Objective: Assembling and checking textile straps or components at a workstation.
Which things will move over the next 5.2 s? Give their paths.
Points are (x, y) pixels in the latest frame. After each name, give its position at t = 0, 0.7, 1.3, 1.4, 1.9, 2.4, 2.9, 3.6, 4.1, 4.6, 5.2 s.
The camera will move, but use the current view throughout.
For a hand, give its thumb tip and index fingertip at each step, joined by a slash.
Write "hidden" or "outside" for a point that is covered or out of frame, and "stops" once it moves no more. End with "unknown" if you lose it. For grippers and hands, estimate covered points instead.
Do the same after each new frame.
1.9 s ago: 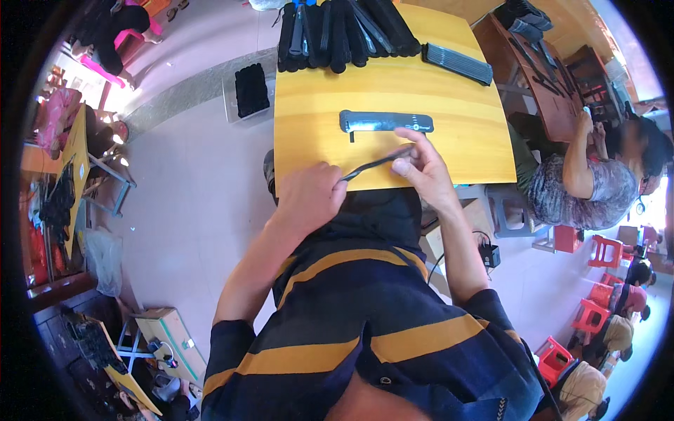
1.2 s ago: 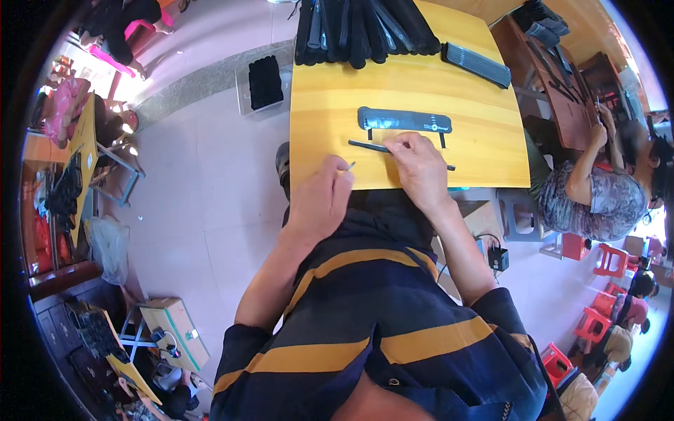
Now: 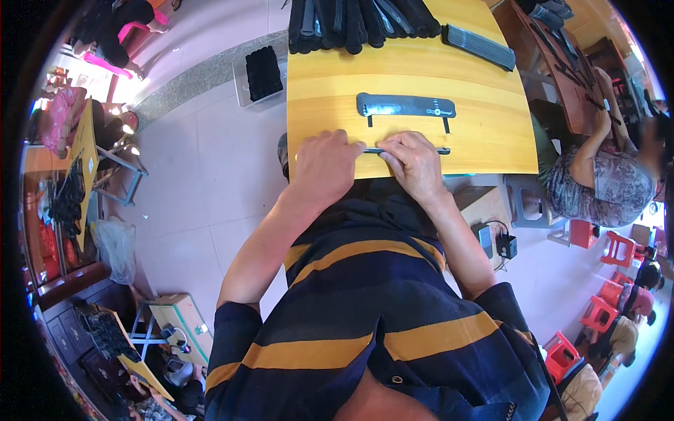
stack of grey logo-printed velcro straps: (398, 152) (403, 150) (391, 150) (391, 149) (388, 149) (390, 148) (398, 148) (400, 145) (403, 141) (425, 119) (416, 117)
yellow-handled metal pick: (360, 149) (367, 149) (340, 149) (342, 149) (340, 149) (340, 154) (320, 153) (322, 144) (318, 141) (334, 146) (356, 153)
left hand: (350, 154)/(359, 148) (358, 153)/(363, 150) (329, 150)/(337, 148) (330, 151)/(338, 150) (325, 152)/(332, 151) (326, 155)/(335, 155) (328, 159)/(330, 160) (331, 152)/(331, 154) (330, 147)/(332, 150) (349, 150)/(360, 140) (340, 152)/(359, 148)
right hand: (384, 155)/(384, 147) (384, 154)/(384, 147) (383, 153)/(383, 146) (383, 152)/(383, 146) (384, 152)/(384, 146) (368, 154)/(369, 146) (353, 157)/(358, 153) (354, 155)/(359, 153) (351, 155)/(357, 149) (372, 147)/(373, 149) (370, 156)/(363, 160)

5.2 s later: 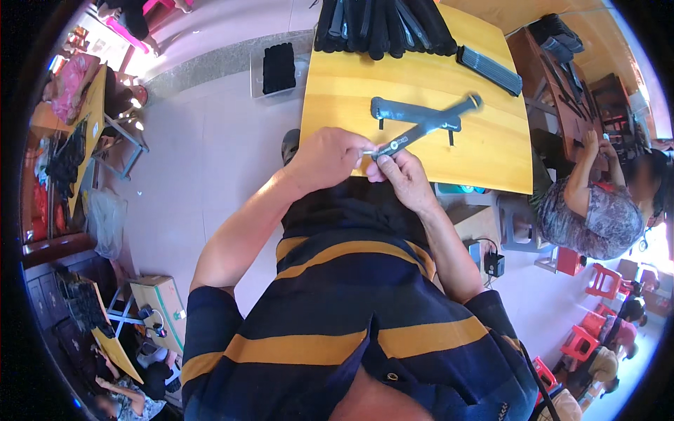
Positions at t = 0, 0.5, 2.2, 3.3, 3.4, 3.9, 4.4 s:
stack of grey logo-printed velcro straps: (425, 126) (412, 115) (446, 167) (444, 165) (445, 164) (435, 155) (443, 150)
yellow-handled metal pick: (364, 153) (367, 167) (399, 203) (402, 203) (403, 202) (400, 184) hidden
left hand: (350, 149)/(368, 148) (367, 163)/(375, 149) (400, 197)/(400, 197) (401, 197)/(400, 195) (400, 196)/(400, 193) (404, 189)/(401, 190) (421, 224)/(410, 210)
right hand: (378, 157)/(370, 160) (379, 158)/(370, 163) (406, 198)/(403, 207) (407, 195)/(402, 202) (409, 193)/(401, 201) (410, 189)/(399, 198) (426, 210)/(414, 224)

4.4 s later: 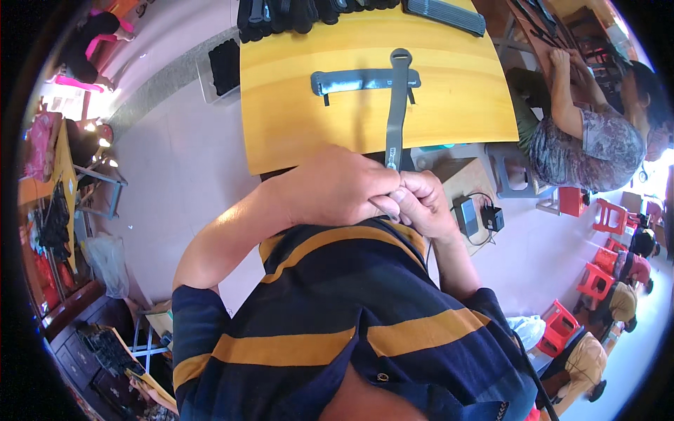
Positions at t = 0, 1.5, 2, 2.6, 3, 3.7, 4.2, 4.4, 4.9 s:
stack of grey logo-printed velcro straps: (397, 114) (304, 133) (359, 163) (383, 173) (416, 187) (441, 146) (361, 179) (368, 185) (362, 178)
black velcro strap: hidden hidden (303, 172) (256, 202) (279, 235) (154, 188) (540, 43) (493, 41) (453, 60)
yellow-handled metal pick: hidden (330, 194) hidden hidden hidden hidden (508, 6) (444, 26) (417, 45)
left hand: (387, 205)/(372, 191) (347, 198)/(325, 205) (272, 182)/(261, 197) (210, 225)/(209, 231) (232, 270)/(226, 277) (160, 198)/(164, 224) (527, 36)/(507, 47) (470, 39)/(458, 46) (419, 60)/(401, 60)
right hand: (390, 187)/(382, 204) (348, 182)/(340, 193) (412, 160)/(413, 157) (430, 162)/(435, 172) (463, 163)/(466, 172) (481, 148)/(474, 157) (409, 183)/(403, 196) (414, 190)/(408, 203) (410, 186)/(402, 199)

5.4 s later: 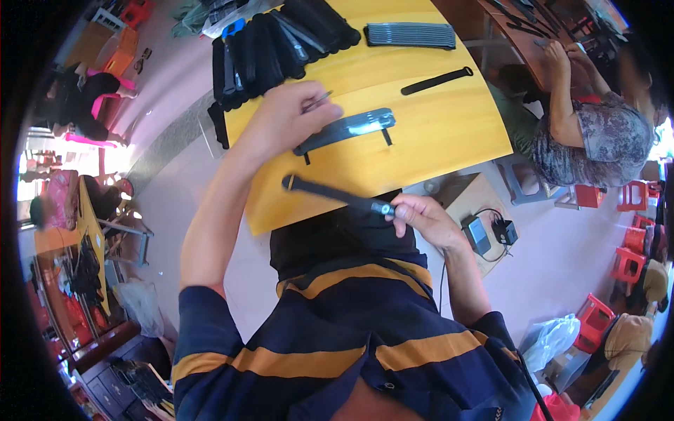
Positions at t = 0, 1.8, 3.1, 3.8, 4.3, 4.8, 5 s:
stack of grey logo-printed velcro straps: (341, 196) (343, 177) (353, 176) (350, 173) (349, 174) (347, 175) (345, 177)
yellow-handled metal pick: (321, 98) (300, 196) (311, 189) (306, 188) hidden hidden hidden
left hand: (341, 114)/(320, 120) (294, 206)/(299, 193) (299, 200)/(302, 199) (290, 196)/(291, 196) (287, 198)/(293, 195) (286, 201)/(291, 199) (282, 203)/(287, 201)
right hand: (395, 211)/(388, 221) (339, 182)/(334, 170) (328, 186)/(327, 181) (327, 186)/(328, 182) (323, 188)/(322, 181) (319, 191)/(319, 186) (319, 191)/(319, 187)

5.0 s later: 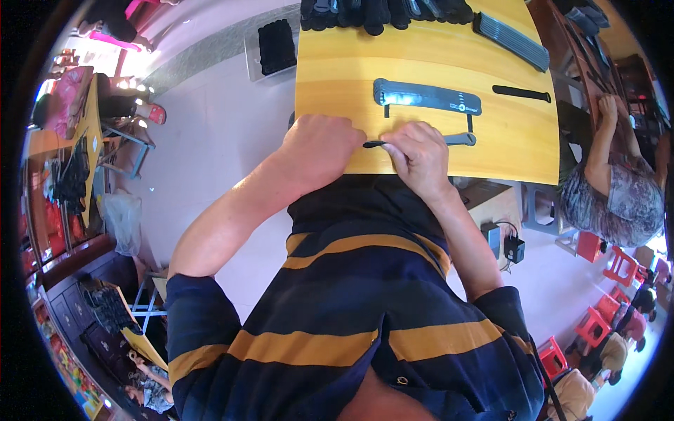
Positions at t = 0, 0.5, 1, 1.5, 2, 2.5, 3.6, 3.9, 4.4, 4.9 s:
stack of grey logo-printed velcro straps: (419, 141) (421, 140) (421, 140) (419, 140) (420, 140) (421, 139) (448, 111) (459, 131) (456, 132) (449, 127)
yellow-handled metal pick: hidden (354, 144) (357, 140) (357, 140) (360, 141) (366, 141) (375, 131) hidden hidden hidden
left hand: (345, 144)/(349, 143) (338, 149)/(339, 148) (343, 146)/(350, 142) (345, 146)/(351, 142) (347, 147)/(352, 146) (350, 146)/(351, 148) (360, 146)/(362, 141) (373, 161)/(385, 139) (369, 168)/(381, 149) (358, 168)/(383, 157)
right hand: (387, 144)/(389, 141) (388, 145)/(391, 143) (391, 143)/(392, 139) (390, 144)/(392, 139) (391, 144)/(392, 139) (391, 144)/(392, 139) (391, 153)/(398, 144) (396, 142)/(395, 140) (388, 149)/(386, 141) (387, 159)/(381, 149)

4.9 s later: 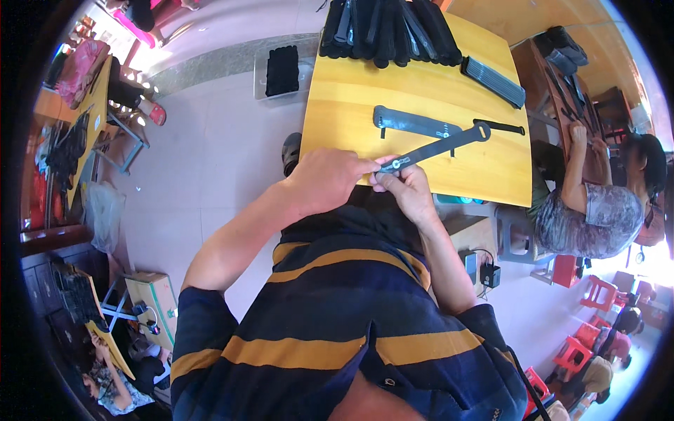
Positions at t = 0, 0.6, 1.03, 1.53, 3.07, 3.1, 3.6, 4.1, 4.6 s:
stack of grey logo-printed velcro straps: (434, 148) (428, 163) (362, 176) (357, 183) (423, 221) (418, 221) (403, 216) (401, 209) (395, 176)
black velcro strap: hidden hidden hidden hidden (528, 129) (540, 144) (506, 147) (511, 152) (511, 152)
yellow-handled metal pick: hidden (379, 206) (355, 245) hidden (539, 127) (541, 125) (485, 142) (471, 136) hidden
left hand: (353, 178)/(376, 172) (368, 211)/(362, 198) (355, 252)/(340, 247) (372, 235)/(361, 237) (521, 143)/(501, 150) (541, 153)/(521, 157) (481, 153)/(473, 157) (469, 145)/(456, 139) (392, 147)/(382, 145)
right hand: (378, 175)/(374, 166) (377, 209)/(360, 207) (375, 249)/(379, 254) (375, 224)/(374, 229) (451, 242)/(440, 243) (446, 243)/(434, 244) (432, 242)/(421, 242) (434, 238)/(422, 241) (420, 187)/(415, 183)

